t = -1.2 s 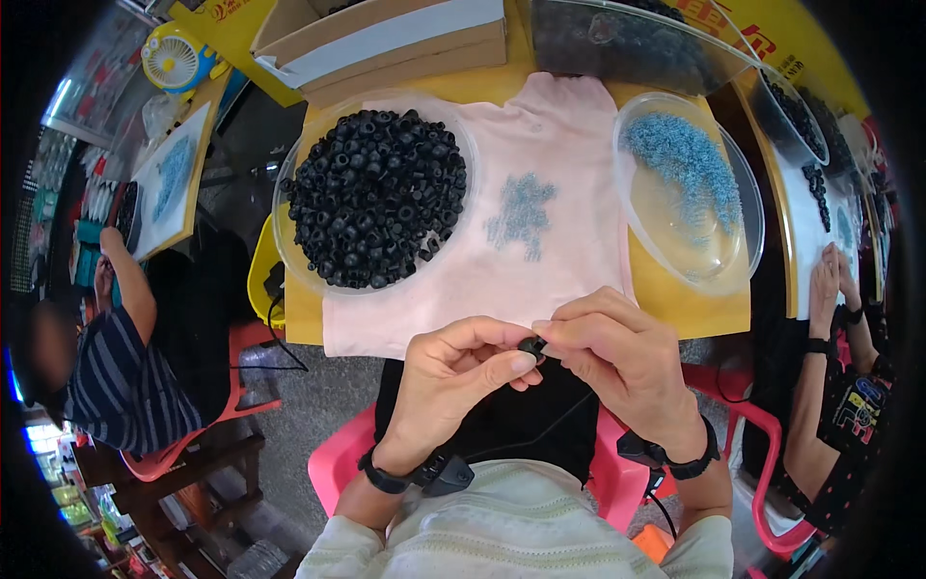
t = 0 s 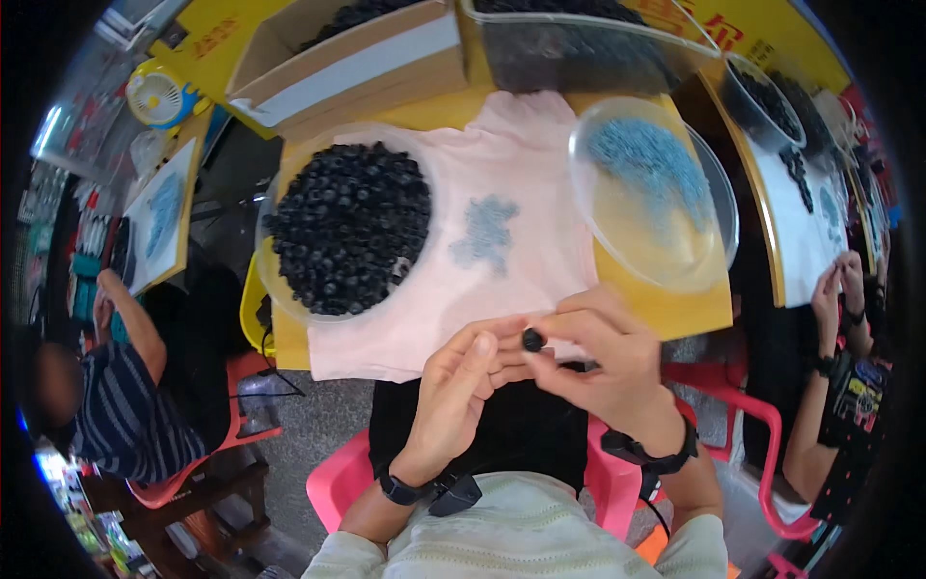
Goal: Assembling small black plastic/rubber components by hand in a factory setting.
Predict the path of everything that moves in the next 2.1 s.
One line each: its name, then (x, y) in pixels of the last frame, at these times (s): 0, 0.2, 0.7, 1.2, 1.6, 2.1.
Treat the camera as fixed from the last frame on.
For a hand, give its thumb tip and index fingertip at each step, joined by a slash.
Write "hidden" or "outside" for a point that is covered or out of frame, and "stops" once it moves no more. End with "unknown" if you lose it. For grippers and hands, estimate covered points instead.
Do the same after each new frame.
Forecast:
small black rubber cap: (532, 340) (597, 169) hidden hidden hidden hidden
small black rubber cap: hidden hidden hidden hidden (428, 311) (509, 369)
tiny translucent blue ring: hidden hidden hidden hidden (520, 270) (546, 353)
left hand: (492, 340)/(524, 327) (392, 331)/(405, 308) (377, 254)/(374, 235) (380, 259)/(374, 237) (424, 331)/(420, 301) (502, 383)/(485, 325)
right hand: (546, 349)/(552, 321) (596, 198)/(610, 156) (567, 69)/(566, 51) (520, 290)/(517, 284) (532, 283)/(530, 268) (552, 364)/(544, 342)

